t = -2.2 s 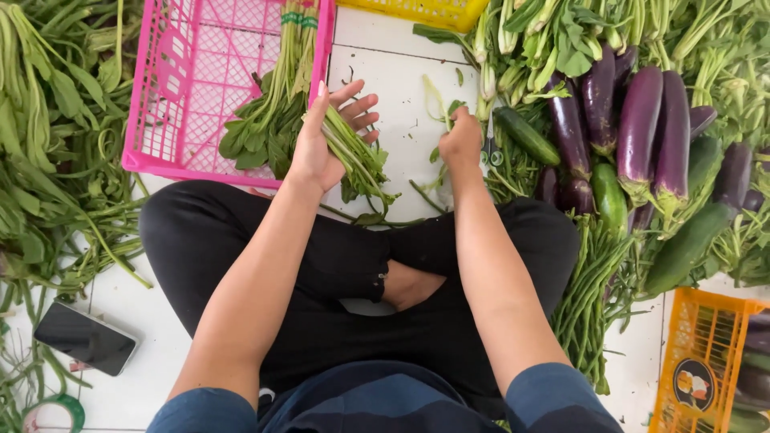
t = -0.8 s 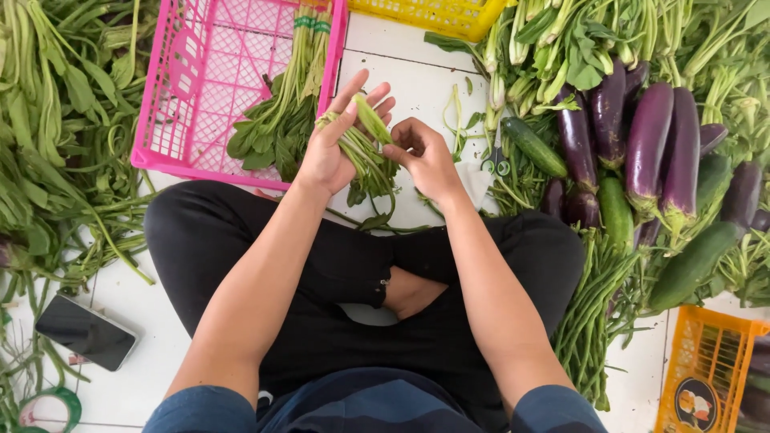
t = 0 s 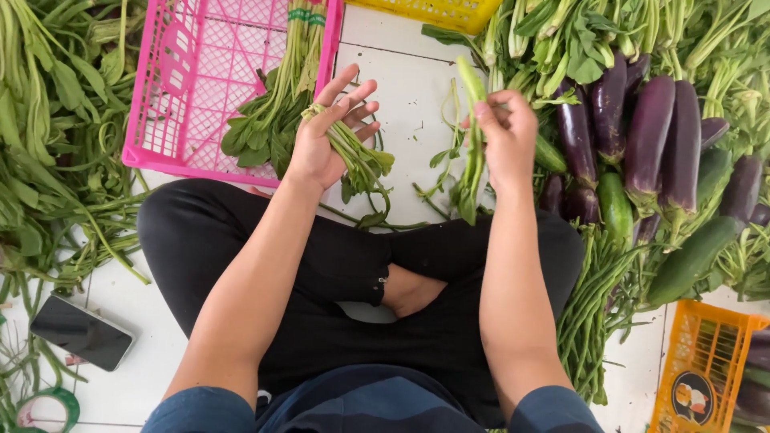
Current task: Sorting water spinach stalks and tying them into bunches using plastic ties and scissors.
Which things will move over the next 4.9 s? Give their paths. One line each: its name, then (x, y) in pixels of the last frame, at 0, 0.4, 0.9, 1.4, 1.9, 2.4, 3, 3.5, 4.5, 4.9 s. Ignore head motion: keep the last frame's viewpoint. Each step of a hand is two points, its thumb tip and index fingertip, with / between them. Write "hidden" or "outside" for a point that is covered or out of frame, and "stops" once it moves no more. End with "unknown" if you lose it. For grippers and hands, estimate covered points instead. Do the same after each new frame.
leafy water spinach stalk: (473, 142) (429, 140) (426, 139) (432, 139) (434, 121) (434, 121) (434, 121) hidden hidden hidden
thick leafy water spinach stalk: hidden hidden hidden hidden hidden hidden (377, 130) (439, 124) (435, 121) (425, 120)
left hand: (344, 101)/(352, 69) (349, 103)/(359, 73) (351, 109)/(363, 80) (351, 114)/(362, 79) (356, 139)/(360, 65) (361, 145)/(367, 68) (365, 122)/(373, 81) (346, 109)/(357, 79) (359, 119)/(371, 91) (360, 129)/(363, 79)
right hand: (477, 105)/(479, 103) (440, 128)/(450, 103) (421, 154)/(421, 126) (419, 153)/(424, 133) (378, 162)/(373, 153) (376, 154)/(377, 152) (377, 148)/(385, 140) (434, 111)/(448, 101) (421, 138)/(421, 123) (404, 120)/(407, 107)

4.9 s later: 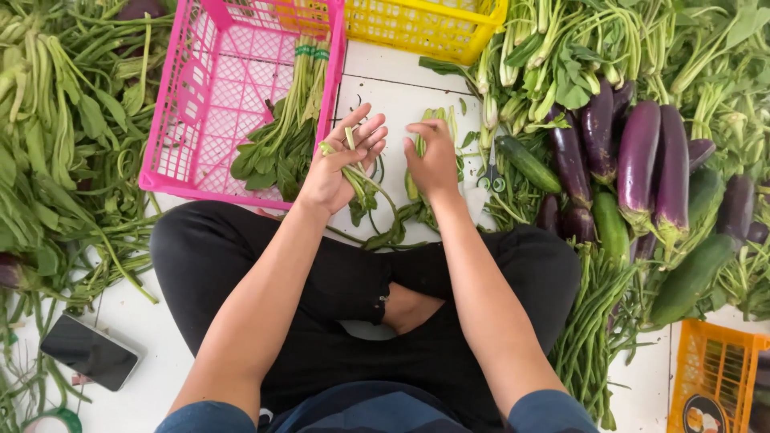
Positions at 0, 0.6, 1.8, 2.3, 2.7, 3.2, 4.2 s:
bunch of water spinach stalks: (356, 180) (351, 179) (349, 178) (344, 172) (334, 166) (336, 169) (341, 169)
slender water spinach stalk: (378, 190) (370, 165) (408, 160) (415, 144) hidden hidden hidden
pale-stemmed water spinach stalk: hidden hidden hidden hidden (376, 155) (401, 155) (405, 128)
left hand: (364, 150)/(366, 105) (363, 140)/(363, 100) (363, 141)/(371, 113) (352, 124)/(351, 101) (313, 108)/(329, 95) (315, 112)/(337, 101) (334, 131)/(349, 99)
right hand: (405, 142)/(407, 131) (376, 166)/(373, 164) (407, 160)/(410, 142) (359, 177)/(359, 174) (376, 161)/(375, 158) (401, 135)/(405, 134) (372, 147)/(372, 145)

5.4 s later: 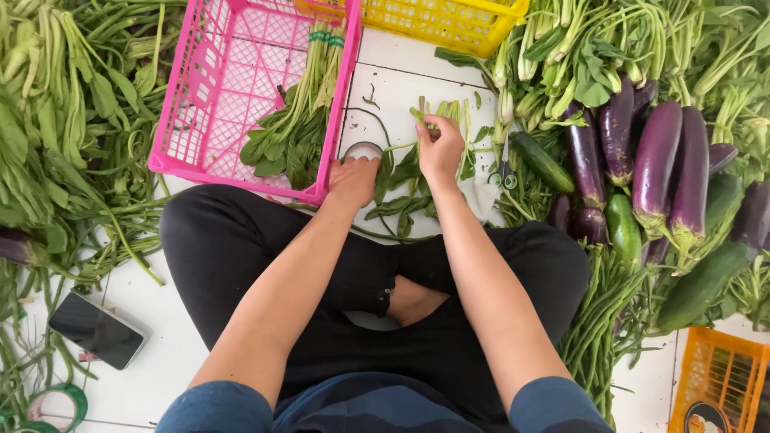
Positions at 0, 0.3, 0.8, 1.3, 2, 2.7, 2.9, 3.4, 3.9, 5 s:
bunch of water spinach stalks: (408, 156) (409, 154) (401, 135) stops
green tape roll: (363, 158) (367, 163) (384, 194) (385, 195) (404, 129) (416, 131) (416, 135) (414, 150) (414, 154) (405, 155)
left hand: (364, 182)/(374, 169) (364, 182)/(380, 177) (375, 199)/(387, 196) (379, 198)/(385, 194) (397, 152)/(403, 140) (411, 156)/(413, 147) (411, 159)/(413, 149) (414, 170)/(414, 157) (413, 173)/(416, 162) (416, 157)/(410, 152)
right hand: (417, 126)/(424, 119) (409, 138)/(424, 114) (400, 143)/(413, 118) (396, 149)/(400, 141) (424, 137)/(425, 126) (416, 149)/(421, 135) (418, 153)/(422, 150) (420, 158)/(422, 148) (422, 161)/(427, 148) (440, 141)/(447, 140)

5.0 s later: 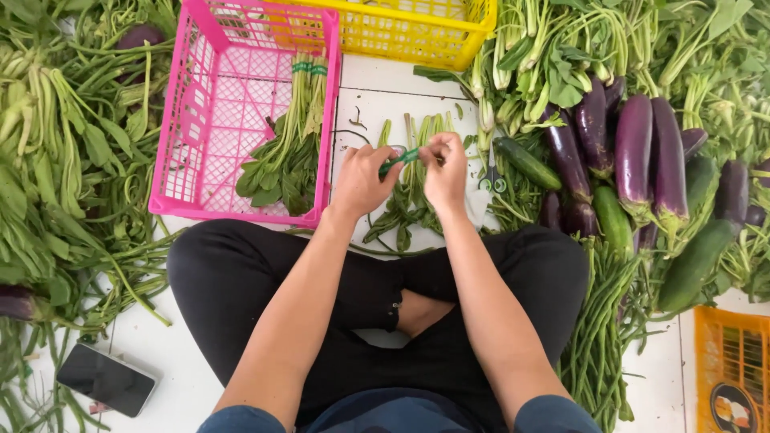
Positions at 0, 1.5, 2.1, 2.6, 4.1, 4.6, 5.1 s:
green tape roll: (390, 164) (393, 165) (395, 169) (395, 167) (388, 203) (384, 204) (392, 200)
scissors: (492, 173) hidden hidden hidden (484, 164) (485, 164) (496, 158)
left hand: (400, 165)/(394, 161) (412, 164)/(400, 171) (413, 175)/(394, 179) (407, 173)/(390, 182) (413, 191)/(415, 167) (410, 196)/(415, 170) (416, 211)/(417, 166)
right hand: (421, 148)/(428, 145) (443, 149)/(459, 144) (443, 152)/(462, 146) (440, 154)/(458, 147) (478, 177)/(485, 171) (481, 182)/(490, 172) (498, 178)/(501, 162)

